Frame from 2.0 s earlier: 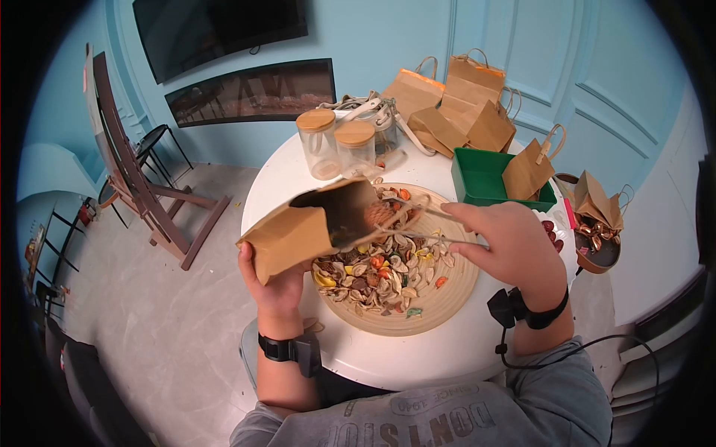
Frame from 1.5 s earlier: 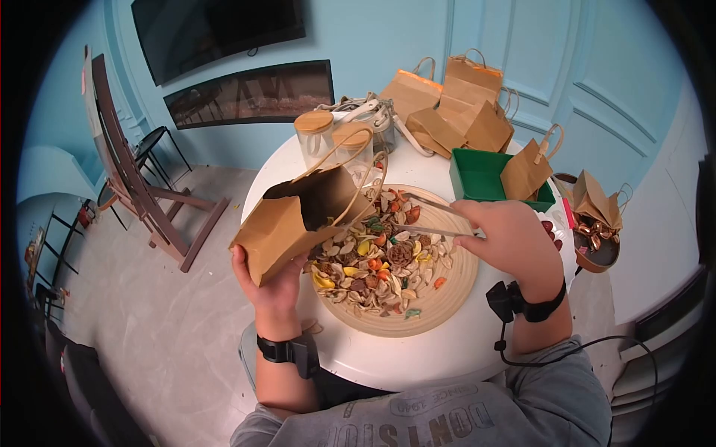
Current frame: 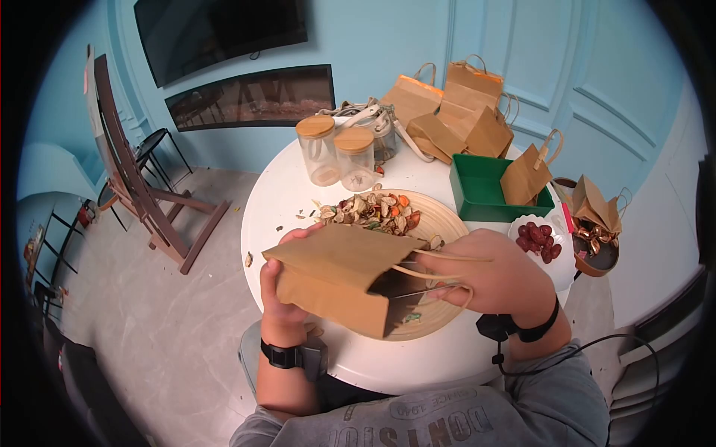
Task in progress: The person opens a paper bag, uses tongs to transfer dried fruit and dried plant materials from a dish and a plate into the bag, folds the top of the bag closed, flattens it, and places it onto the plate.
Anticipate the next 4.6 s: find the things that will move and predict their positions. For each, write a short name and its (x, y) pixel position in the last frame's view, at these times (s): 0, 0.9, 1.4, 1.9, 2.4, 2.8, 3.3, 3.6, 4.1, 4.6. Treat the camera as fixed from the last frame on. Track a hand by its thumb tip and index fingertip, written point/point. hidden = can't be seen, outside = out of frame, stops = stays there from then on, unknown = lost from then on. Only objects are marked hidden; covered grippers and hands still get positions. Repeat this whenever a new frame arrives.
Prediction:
brown paper bag with handles: (339, 277) (390, 290) (354, 283) (377, 289) stops
left hand: (271, 258)/(305, 229) (325, 277)/(347, 244) (284, 252)/(324, 234) (312, 271)/(339, 239) (309, 269)/(336, 237) (305, 266)/(334, 237) (312, 270)/(337, 237) stops
right hand: (436, 296)/(423, 259) (424, 297)/(408, 276) (438, 291)/(429, 263) (441, 292)/(432, 275) (434, 289)/(430, 273) (441, 290)/(437, 274) (430, 293)/(416, 274) (428, 293)/(417, 277) (424, 293)/(423, 283) (418, 292)/(426, 287)

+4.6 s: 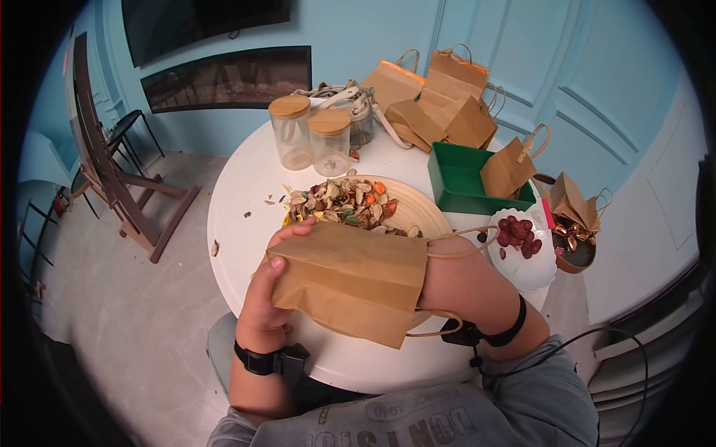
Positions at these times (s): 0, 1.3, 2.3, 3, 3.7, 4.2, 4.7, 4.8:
right hand: (397, 288)/(405, 283) (424, 283)/(425, 276) (421, 288)/(418, 278) (427, 294)/(421, 283) (406, 283)/(396, 269) (397, 281)/(385, 264) stops

